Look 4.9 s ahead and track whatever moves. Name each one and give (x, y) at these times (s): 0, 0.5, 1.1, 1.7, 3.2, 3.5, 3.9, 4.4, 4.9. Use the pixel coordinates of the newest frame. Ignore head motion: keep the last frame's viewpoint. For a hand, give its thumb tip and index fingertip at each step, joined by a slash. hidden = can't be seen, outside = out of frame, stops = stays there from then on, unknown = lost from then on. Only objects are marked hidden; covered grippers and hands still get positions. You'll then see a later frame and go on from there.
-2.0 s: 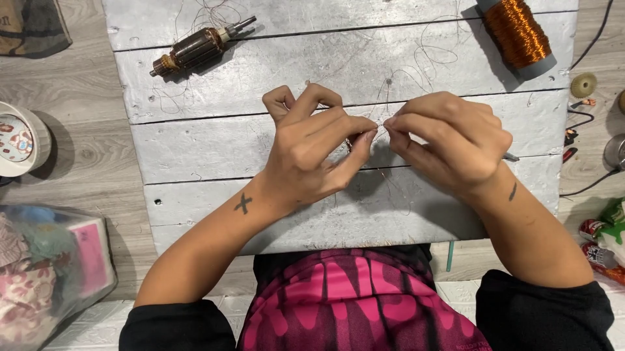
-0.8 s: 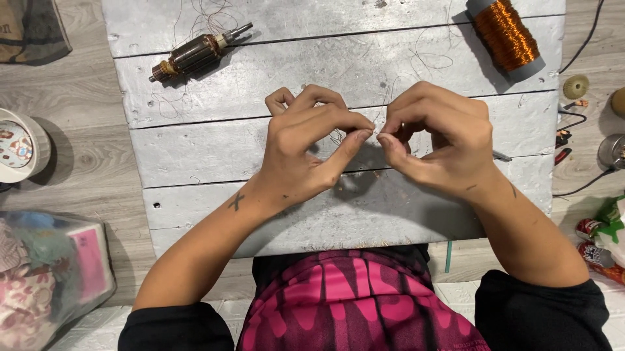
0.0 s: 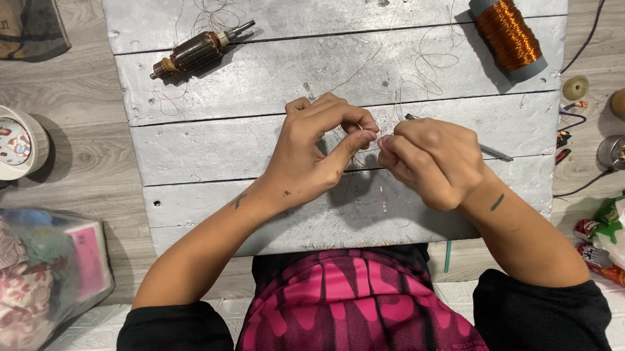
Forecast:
tangled thin copper wire: (371, 142) (365, 145) (359, 146) (362, 140) (363, 141) (358, 139) (357, 134) (359, 128) (341, 137)
left hand: (371, 135)/(372, 135) (367, 134)/(366, 143) (362, 131)/(359, 140) (365, 129)/(363, 131) (363, 125)/(357, 129) (358, 117)/(355, 127) (352, 114)/(351, 123) (359, 117)/(353, 118) (309, 128)/(281, 165)
right hand: (382, 146)/(392, 139) (382, 142)/(389, 134) (392, 133)/(397, 131) (375, 122)/(380, 124) (381, 132)/(394, 118) (382, 134)/(398, 114) (387, 126)/(393, 99) (384, 130)/(377, 111) (381, 116)/(380, 115)

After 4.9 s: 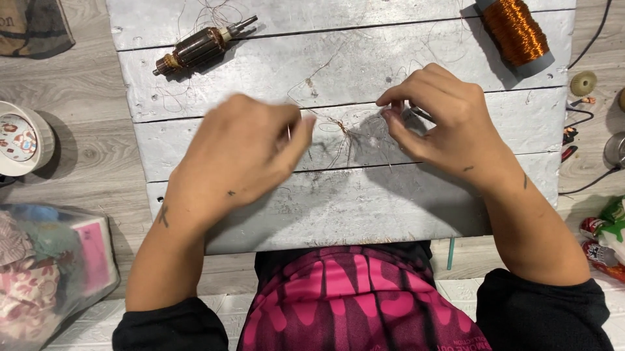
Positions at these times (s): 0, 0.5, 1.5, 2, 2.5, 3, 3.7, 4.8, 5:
tangled thin copper wire: (343, 128) (362, 138) (368, 143) (364, 143) (358, 139) (362, 140) (361, 145) (362, 157) (364, 158)
left hand: (309, 117)/(281, 155) (355, 152)/(366, 109) (372, 160)/(368, 134) (361, 151)/(365, 138) (356, 149)/(360, 130) (359, 154)/(364, 140) (356, 156)/(364, 143) (362, 159)/(365, 151) (364, 162)/(364, 151)
right hand: (383, 106)/(383, 104) (393, 139)/(391, 118) (383, 136)/(372, 120) (394, 128)/(382, 112) (385, 115)/(385, 106) (376, 123)/(369, 121) (373, 131)/(373, 131) (371, 170)/(371, 157) (372, 165)/(371, 155)

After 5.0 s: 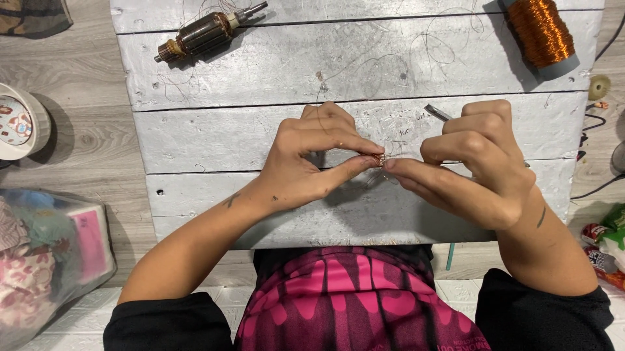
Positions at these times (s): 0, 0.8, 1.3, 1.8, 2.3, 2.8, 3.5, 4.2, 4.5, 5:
tangled thin copper wire: (380, 159) (372, 150) (372, 151) (393, 125) (420, 88) (394, 116) (390, 121) (390, 123) (385, 123) (389, 118)
left hand: (379, 163)/(379, 152) (369, 159)/(377, 140) (371, 162)/(371, 138) (363, 159)/(370, 124) (327, 116)/(347, 106) (265, 66)/(281, 53) (373, 150)/(352, 117) (266, 60)/outside (210, 48)/(231, 35) (93, 24)/(93, 13)
right hand: (388, 167)/(388, 157) (407, 127)/(406, 121) (389, 138)/(391, 136) (415, 97)/(423, 96) (450, 62)/(460, 67) (428, 109)/(442, 114) (416, 129)/(421, 139) (421, 127)/(429, 141) (412, 124)/(423, 134) (412, 121)/(421, 130)

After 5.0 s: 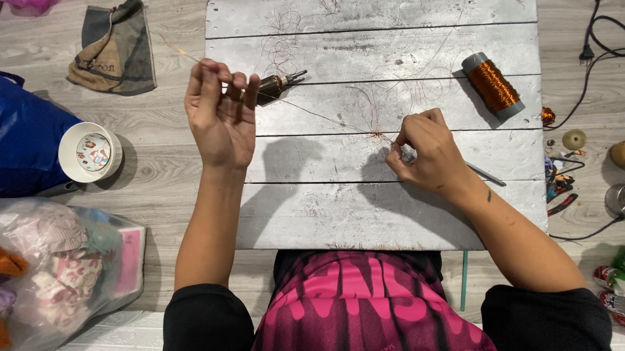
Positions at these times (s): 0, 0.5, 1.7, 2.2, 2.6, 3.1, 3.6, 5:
tangled thin copper wire: (376, 134) (375, 135) (377, 152) (383, 160) (385, 161) (389, 168) stops
left hand: (211, 72)/(213, 66) (161, 66)/(162, 62) (370, 157)/(370, 150) (382, 165)/(377, 158) (377, 165)/(377, 162) (384, 173)/(381, 170) stops
right hand: (397, 145)/(404, 150) (394, 144)/(404, 152) (401, 133)/(400, 138) (411, 150)/(410, 151) (413, 169)/(415, 153) (403, 172)/(422, 185) (393, 171)/(416, 182) (390, 162)/(415, 168)

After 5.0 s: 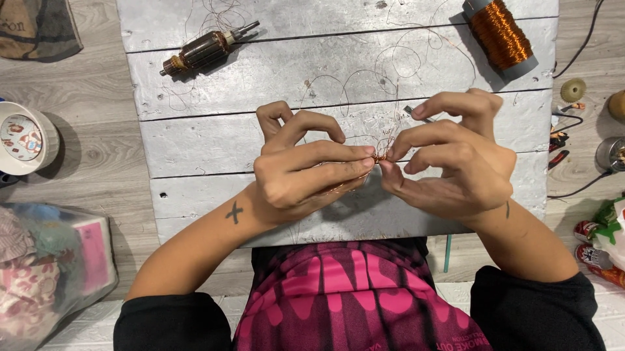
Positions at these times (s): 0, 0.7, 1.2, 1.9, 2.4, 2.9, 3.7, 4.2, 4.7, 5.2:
tangled thin copper wire: (380, 157) (377, 159) (373, 155) (372, 156) (366, 157) (366, 153) (359, 144) (358, 141) (352, 139) (357, 153)
left hand: (368, 174)/(372, 164) (366, 174)/(370, 162) (366, 161)/(361, 155) (366, 161)/(365, 155) (363, 159)/(363, 156) (360, 149)/(361, 152) (354, 145)/(353, 145) (353, 143)/(352, 143) (346, 134)/(357, 140) (362, 170)/(359, 160)
right hand: (380, 152)/(413, 163) (369, 167)/(396, 158) (369, 162)/(398, 156) (375, 157)/(390, 151) (379, 153)/(396, 151) (380, 158)/(385, 156) (363, 158)/(386, 147) (376, 132)/(387, 133) (366, 161)/(374, 132) (373, 156)/(370, 145)

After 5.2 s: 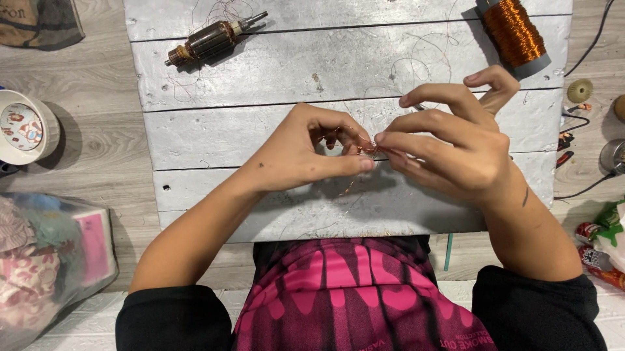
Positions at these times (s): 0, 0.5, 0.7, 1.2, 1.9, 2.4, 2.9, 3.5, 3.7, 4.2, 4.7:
tangled thin copper wire: (370, 147) (370, 142) (372, 140) (377, 133) (392, 129) (395, 131) (394, 135) (397, 127) (395, 128) (394, 128) (387, 138)
left hand: (375, 165)/(371, 155) (371, 149)/(370, 149) (371, 148)/(368, 141) (322, 157)/(314, 123) (387, 135)/(383, 132) (396, 134)/(385, 132) (383, 139)/(381, 135) (376, 121)/(365, 133) (372, 131)/(361, 135) (367, 134)/(360, 140) (371, 119)/(371, 121)
right hand: (388, 150)/(383, 140) (378, 145)/(378, 136) (380, 133)/(383, 133) (378, 122)/(385, 129) (392, 122)/(397, 126) (396, 131)/(408, 124) (394, 130)/(405, 130) (404, 121)/(411, 127) (405, 119)/(410, 129) (399, 122)/(405, 127) (393, 130)/(399, 139)

